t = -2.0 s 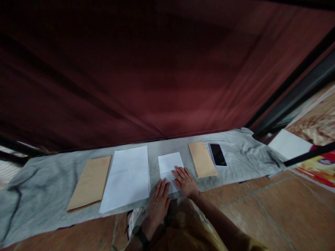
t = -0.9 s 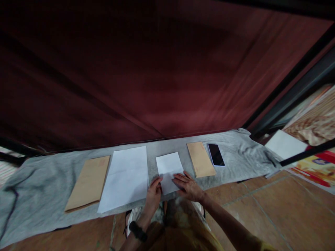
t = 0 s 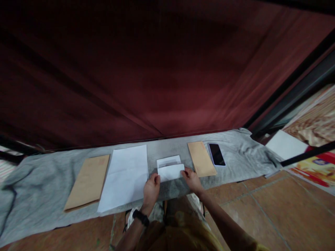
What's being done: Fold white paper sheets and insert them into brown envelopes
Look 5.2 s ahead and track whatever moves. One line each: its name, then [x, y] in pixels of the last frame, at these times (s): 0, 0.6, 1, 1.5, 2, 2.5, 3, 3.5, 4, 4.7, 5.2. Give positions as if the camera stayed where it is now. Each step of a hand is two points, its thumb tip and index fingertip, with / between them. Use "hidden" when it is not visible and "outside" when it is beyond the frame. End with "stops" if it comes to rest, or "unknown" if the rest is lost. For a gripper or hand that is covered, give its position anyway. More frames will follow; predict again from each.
left hand: [158, 177]/[160, 178] [158, 171]/[158, 172] [159, 169]/[156, 168] [170, 182]/[171, 173] [172, 183]/[172, 173] [172, 183]/[171, 173] [167, 181]/[168, 173] [168, 171]/[164, 162] [168, 171]/[163, 162] [164, 175]/[161, 165] [162, 175]/[160, 168]
right hand: [182, 172]/[181, 173] [181, 167]/[182, 168] [179, 164]/[182, 165] [179, 163]/[181, 163] [179, 162]/[181, 160] [179, 162]/[181, 159] [167, 172]/[166, 164] [170, 171]/[168, 163] [177, 167]/[177, 158] [171, 172]/[171, 162] [173, 170]/[174, 161]

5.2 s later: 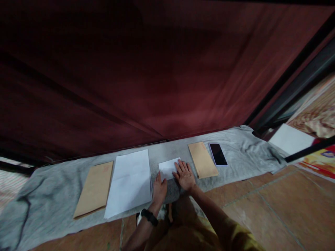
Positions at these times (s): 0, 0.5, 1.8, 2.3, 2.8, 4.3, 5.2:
left hand: [164, 178]/[162, 172] [165, 174]/[163, 176] [161, 175]/[161, 169] [174, 180]/[171, 170] [170, 181]/[167, 170] [173, 180]/[166, 169] [173, 179]/[166, 169]
right hand: [174, 173]/[175, 163] [174, 177]/[174, 166] [173, 179]/[171, 171] [174, 179]/[172, 170] [179, 174]/[178, 165] [182, 177]/[181, 167] [184, 177]/[182, 168]

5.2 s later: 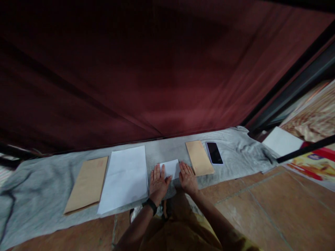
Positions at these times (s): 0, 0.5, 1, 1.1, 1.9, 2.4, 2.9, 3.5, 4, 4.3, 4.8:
left hand: [169, 177]/[163, 166] [167, 177]/[162, 167] [174, 188]/[170, 175] [172, 191]/[167, 178] [168, 180]/[165, 170] [168, 180]/[165, 170] [166, 167]/[169, 165] [164, 175]/[164, 174] [159, 173]/[161, 168] [161, 176]/[167, 167] [172, 188]/[175, 180]
right hand: [180, 175]/[179, 165] [176, 172]/[175, 164] [176, 172]/[175, 164] [176, 172]/[176, 163] [178, 169]/[176, 162] [179, 166]/[177, 169] [176, 172]/[172, 169] [181, 169]/[182, 160] [180, 171]/[179, 171] [180, 173]/[179, 171] [175, 179]/[170, 174]

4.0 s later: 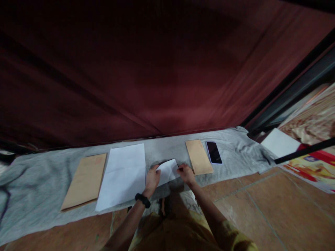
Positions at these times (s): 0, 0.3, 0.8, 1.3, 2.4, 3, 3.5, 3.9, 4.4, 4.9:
left hand: [158, 171]/[160, 166] [161, 174]/[167, 165] [171, 186]/[174, 178] [170, 188]/[174, 178] [157, 186]/[159, 176] [162, 178]/[159, 167] [163, 182]/[159, 171] [165, 185]/[158, 174] [157, 175]/[158, 166] [157, 176]/[157, 168]
right hand: [179, 170]/[178, 170] [180, 171]/[178, 170] [174, 178]/[170, 173] [175, 180]/[170, 173] [177, 181]/[173, 172] [166, 174]/[164, 166] [168, 174]/[167, 165] [169, 171]/[169, 163] [170, 171]/[169, 163] [170, 178]/[169, 168]

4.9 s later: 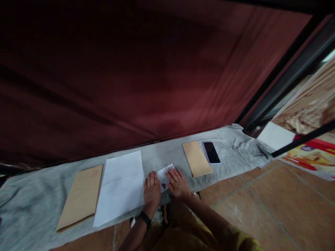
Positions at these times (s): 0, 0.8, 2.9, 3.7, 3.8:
folded white paper: [163, 179] [164, 180] [171, 174] [166, 174] [166, 175]
left hand: [156, 183]/[156, 174] [155, 178]/[155, 178] [156, 188]/[162, 181] [163, 186]/[163, 183] [163, 186]/[163, 184]
right hand: [169, 184]/[167, 173] [171, 185]/[169, 174] [184, 168]/[182, 169] [177, 175]/[179, 175] [178, 175]/[179, 175]

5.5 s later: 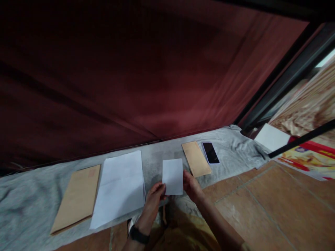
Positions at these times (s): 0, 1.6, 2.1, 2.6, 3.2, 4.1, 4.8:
brown envelope: [78, 197] [72, 200] [67, 200] [66, 199] [118, 190] [122, 191] [122, 190]
left hand: [167, 185]/[166, 185] [86, 191]/[79, 193] [59, 209]/[45, 220] [86, 202]/[77, 204] [132, 195]/[126, 196] [136, 205]/[135, 205] [178, 197]/[172, 180]
right hand: [182, 171]/[177, 174] [180, 175]/[183, 177] [181, 174]/[184, 176] [182, 176]/[186, 171] [154, 187]/[155, 184] [146, 184]/[146, 183] [175, 180]/[173, 171]

